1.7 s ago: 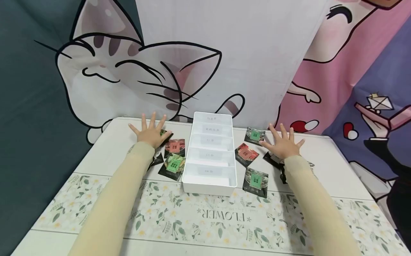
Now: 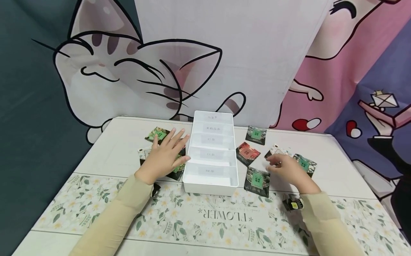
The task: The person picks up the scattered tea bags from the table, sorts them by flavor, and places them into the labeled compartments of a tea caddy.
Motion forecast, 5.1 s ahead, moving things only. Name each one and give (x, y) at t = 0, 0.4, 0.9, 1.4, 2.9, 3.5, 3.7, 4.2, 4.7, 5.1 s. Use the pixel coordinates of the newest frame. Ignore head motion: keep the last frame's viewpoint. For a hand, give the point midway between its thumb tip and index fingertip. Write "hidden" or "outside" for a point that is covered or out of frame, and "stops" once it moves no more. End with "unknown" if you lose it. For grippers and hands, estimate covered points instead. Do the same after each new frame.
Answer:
green and black tea bag: (257, 181) (257, 181) (257, 182) (256, 181) (255, 164) (256, 156) (256, 152) (253, 146) (238, 149) (223, 158)
right hand: (267, 165) (265, 176) (266, 177) (265, 174) (269, 155) (270, 151) (271, 147) (270, 140) (255, 143) (239, 152)

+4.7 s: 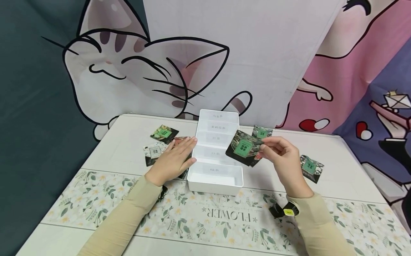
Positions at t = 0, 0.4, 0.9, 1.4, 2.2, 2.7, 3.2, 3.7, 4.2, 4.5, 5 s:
green and black tea bag: (244, 149) (228, 157) (220, 165) (222, 170) (226, 173) stops
right hand: (261, 143) (244, 152) (234, 158) (232, 160) (244, 152) (259, 146) (263, 148) (262, 151) (262, 150) (260, 147) (256, 148)

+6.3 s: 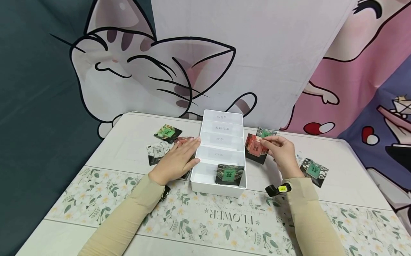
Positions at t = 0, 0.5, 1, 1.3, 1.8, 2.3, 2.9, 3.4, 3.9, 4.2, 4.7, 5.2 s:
red and black tea bag: (256, 149) (258, 141) (259, 136) (254, 136) (243, 133) (233, 135) (231, 140) stops
right hand: (262, 140) (268, 133) (270, 128) (266, 128) (254, 124) (241, 126) (237, 134) (239, 134) (244, 132) (252, 130) (269, 128) (277, 130)

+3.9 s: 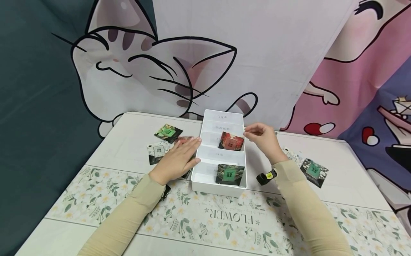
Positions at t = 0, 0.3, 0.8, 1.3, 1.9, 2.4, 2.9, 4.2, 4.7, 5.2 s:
green and black tea bag: (270, 136) (270, 136) (270, 136) (270, 136) (265, 137) (263, 137) (263, 136) (263, 133) (262, 132) (258, 136)
right hand: (245, 132) (252, 130) (269, 128) (277, 130) (276, 135) (273, 137) (274, 135) (276, 135) (276, 133) (272, 136)

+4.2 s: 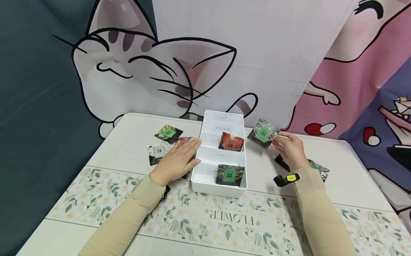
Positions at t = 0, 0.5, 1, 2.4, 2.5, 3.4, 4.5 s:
green and black tea bag: (263, 133) (261, 133) (258, 136) (236, 167) (235, 168) (229, 176) (229, 176)
right hand: (276, 135) (276, 134) (272, 137) (250, 162) (249, 163) (247, 167) (281, 149)

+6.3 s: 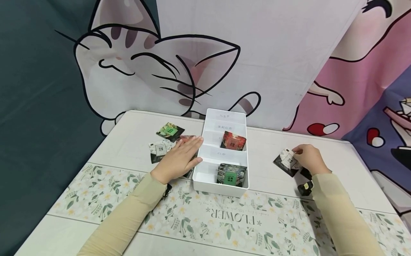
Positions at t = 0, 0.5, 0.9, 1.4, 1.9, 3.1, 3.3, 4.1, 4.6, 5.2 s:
white and black tea bag: (288, 161) (284, 159) (273, 156) (267, 157) (268, 154) (262, 140) (258, 139) (238, 144) (235, 151) (230, 157)
right hand: (295, 154) (291, 150) (284, 150) (278, 150) (276, 143) (276, 131) (271, 130) (250, 135) (245, 145) (241, 149)

